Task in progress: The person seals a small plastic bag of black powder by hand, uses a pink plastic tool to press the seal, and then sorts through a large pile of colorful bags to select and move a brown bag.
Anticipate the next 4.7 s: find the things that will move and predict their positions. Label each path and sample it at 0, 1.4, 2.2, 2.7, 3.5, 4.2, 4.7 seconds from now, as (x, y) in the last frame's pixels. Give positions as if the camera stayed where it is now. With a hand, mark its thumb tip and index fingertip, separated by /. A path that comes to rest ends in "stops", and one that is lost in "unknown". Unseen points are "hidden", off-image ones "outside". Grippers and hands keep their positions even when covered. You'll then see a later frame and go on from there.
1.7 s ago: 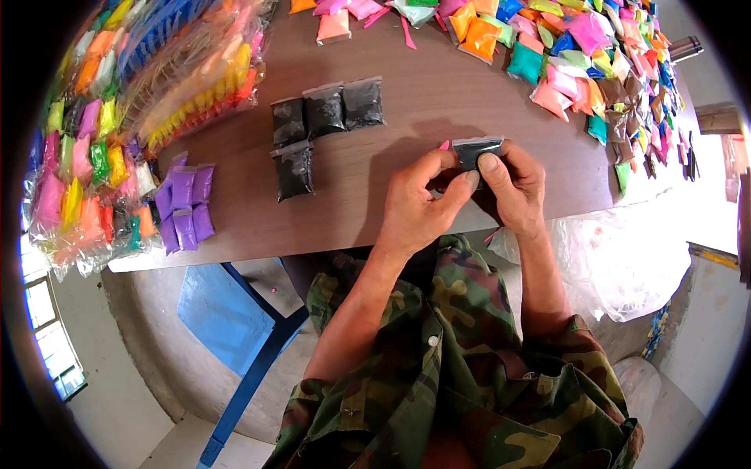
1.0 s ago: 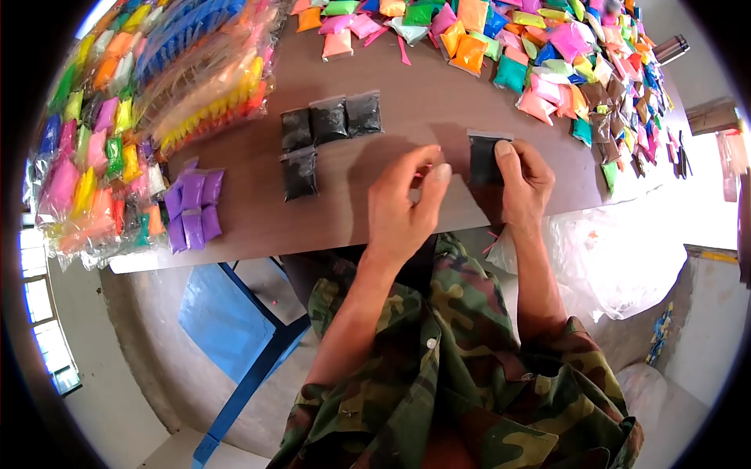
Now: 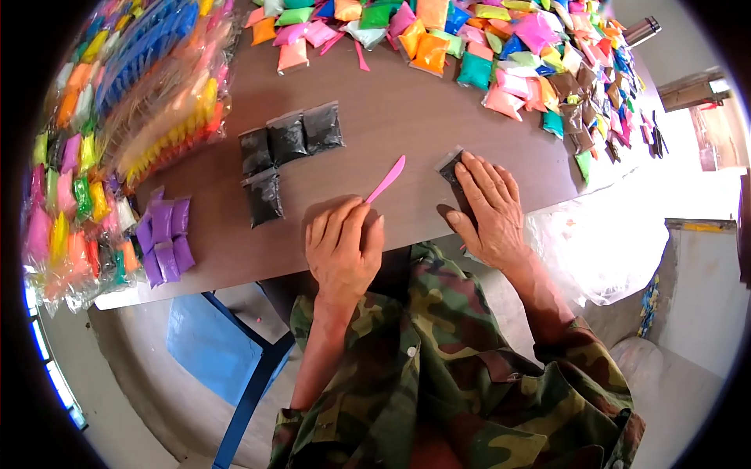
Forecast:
pink plastic tool: (384, 183) (400, 178) (408, 183) (401, 181) (414, 181) (454, 155) (465, 143)
left hand: (374, 219)/(365, 205) (385, 196)/(383, 188) (385, 198)/(384, 194) (383, 196)/(385, 183) (400, 194)/(398, 189) (442, 160)/(437, 158) (455, 146)/(449, 145)
right hand: (453, 211)/(463, 166) (452, 204)/(456, 170) (455, 204)/(461, 169) (454, 204)/(459, 166) (457, 199)/(464, 170) (461, 194)/(465, 177) (464, 195)/(467, 177)

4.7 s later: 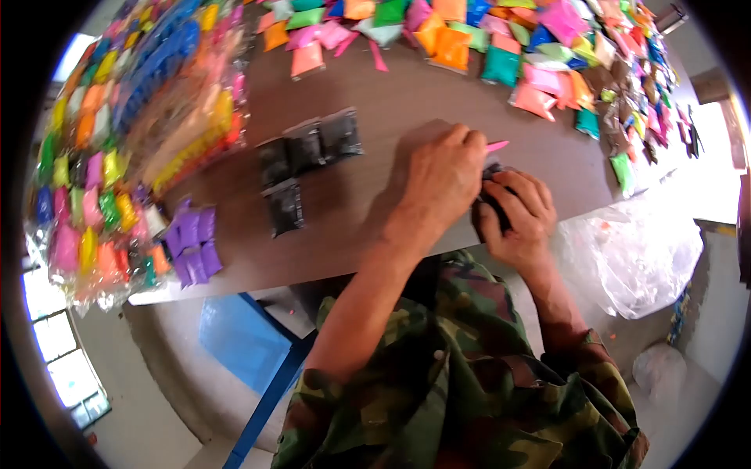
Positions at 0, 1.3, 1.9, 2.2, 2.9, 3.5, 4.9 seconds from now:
small bag of black powder: (492, 182) (490, 187) (488, 187) (488, 188) (482, 185) (483, 183) (472, 179)
pink plastic tool: (492, 148) (470, 168) (471, 172) (476, 191) (471, 192) (477, 175) (437, 175)
left hand: (481, 152)/(474, 150) (460, 177)/(456, 176) (462, 180)/(454, 182) (466, 196)/(458, 200) (459, 197)/(452, 200) (467, 187)/(460, 185) (433, 186)/(426, 187)

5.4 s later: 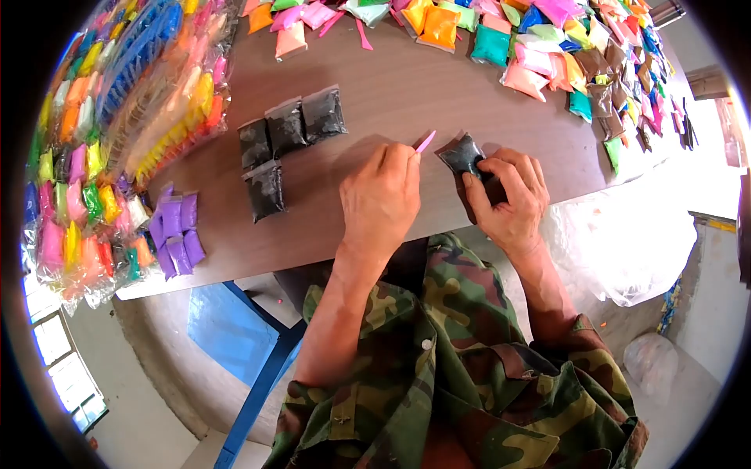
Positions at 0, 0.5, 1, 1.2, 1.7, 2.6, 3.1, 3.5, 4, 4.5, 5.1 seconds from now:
small bag of black powder: (462, 156) (466, 159) (473, 163) (469, 159) (463, 155) (463, 169) (465, 171) (460, 175) (449, 161) (442, 164) (453, 168)
pink plastic tool: (422, 145) (460, 144) (477, 144) (471, 132) (446, 126) (390, 186) stops
left hand: (419, 155)/(411, 162) (450, 150)/(443, 151) (463, 146)/(455, 148) (460, 135)/(452, 137) (433, 133)/(427, 134) (386, 199)/(380, 199) (383, 200)/(377, 198) (381, 200)/(375, 199) (378, 200)/(374, 198) (382, 199)/(375, 199) (377, 203)/(372, 200)
right hand: (472, 176)/(486, 166) (472, 176)/(486, 165) (473, 177)/(485, 166) (473, 177)/(485, 165) (473, 177)/(485, 166) (466, 209)/(477, 164) (464, 202)/(466, 165) (455, 190)/(465, 158) (456, 188)/(453, 160) (438, 225)/(451, 170) (453, 210)/(457, 175)

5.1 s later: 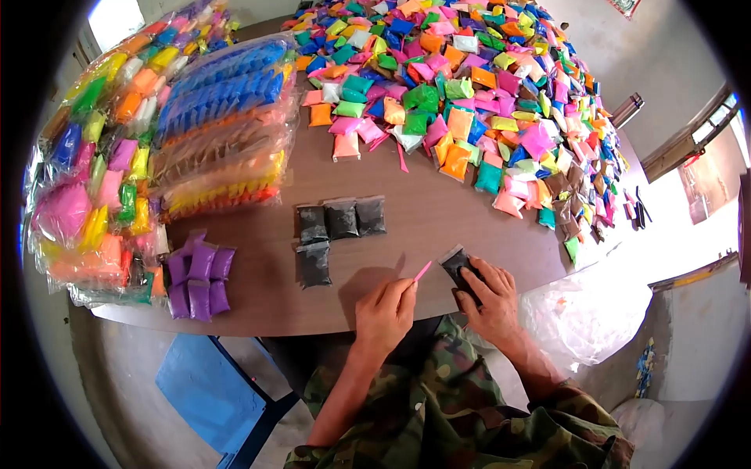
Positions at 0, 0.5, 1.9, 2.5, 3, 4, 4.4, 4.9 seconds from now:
small bag of black powder: (458, 266) (395, 263) (346, 260) stops
pink plastic tool: (420, 273) (279, 265) (280, 265) (279, 265) (272, 272) (272, 270) (272, 271) (276, 264)
small green and yellow bags: hidden hidden hidden hidden hidden (529, 99) (540, 95) (507, 138)
left hand: (411, 286)/(409, 283) (275, 275)/(274, 274) (274, 274)/(272, 275) (273, 274)/(272, 275) (269, 280)/(266, 281) (270, 278)/(266, 280) (269, 280)/(266, 281) (277, 270)/(272, 274)
right hand: (460, 294)/(465, 269) (397, 291)/(400, 267) (368, 284)/(367, 265) (471, 148)/(471, 127) (469, 99)/(465, 81) (528, 109)/(528, 88) (536, 96)/(541, 86) (500, 131)/(503, 133)

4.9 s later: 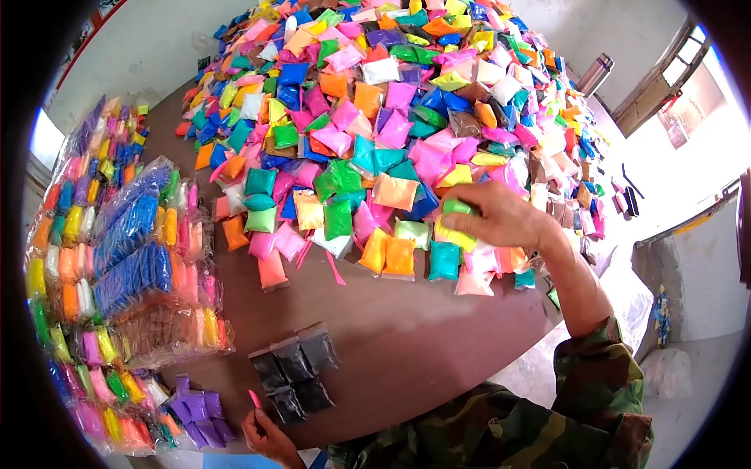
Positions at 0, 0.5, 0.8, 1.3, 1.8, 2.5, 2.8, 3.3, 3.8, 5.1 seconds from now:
small brown bag: (465, 124) (465, 124) (460, 123) (492, 131) (488, 213) (547, 212) hidden hidden hidden hidden
right hand: (443, 223)/(450, 212) (472, 71)/(478, 57) (469, 140)/(461, 116) (503, 128)/(483, 119) (490, 215)/(473, 205) (556, 221)/(564, 193) (545, 182)/(547, 168) (451, 73)/(447, 64) (413, 38)/(416, 26) (418, 372)/(409, 366)

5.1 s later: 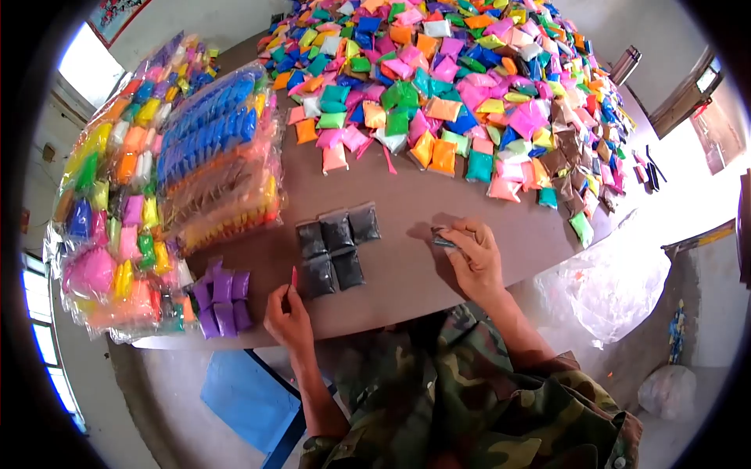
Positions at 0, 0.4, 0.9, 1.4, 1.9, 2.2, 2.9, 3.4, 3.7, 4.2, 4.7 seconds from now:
small bag of black powder: (445, 239) (433, 257) (424, 262) (426, 269) (431, 259) (420, 261) (432, 259) (429, 256) (429, 260) (430, 268) (432, 262)
left hand: (289, 288)/(286, 286) (357, 300)/(349, 296) (417, 263)/(413, 264) (427, 268)/(418, 276) (428, 269)/(421, 269) (421, 270)/(415, 272) (426, 273)/(421, 267) (425, 272)/(419, 270) (422, 268)/(418, 260) (420, 269)/(417, 263) (431, 273)/(423, 266)
right hand: (451, 247)/(445, 231) (442, 270)/(434, 251) (440, 276)/(438, 244) (435, 273)/(431, 246) (438, 262)/(436, 239) (431, 262)/(428, 254) (431, 262)/(429, 259) (431, 264)/(428, 257) (432, 265)/(429, 258) (434, 265)/(430, 260) (437, 260)/(434, 255)

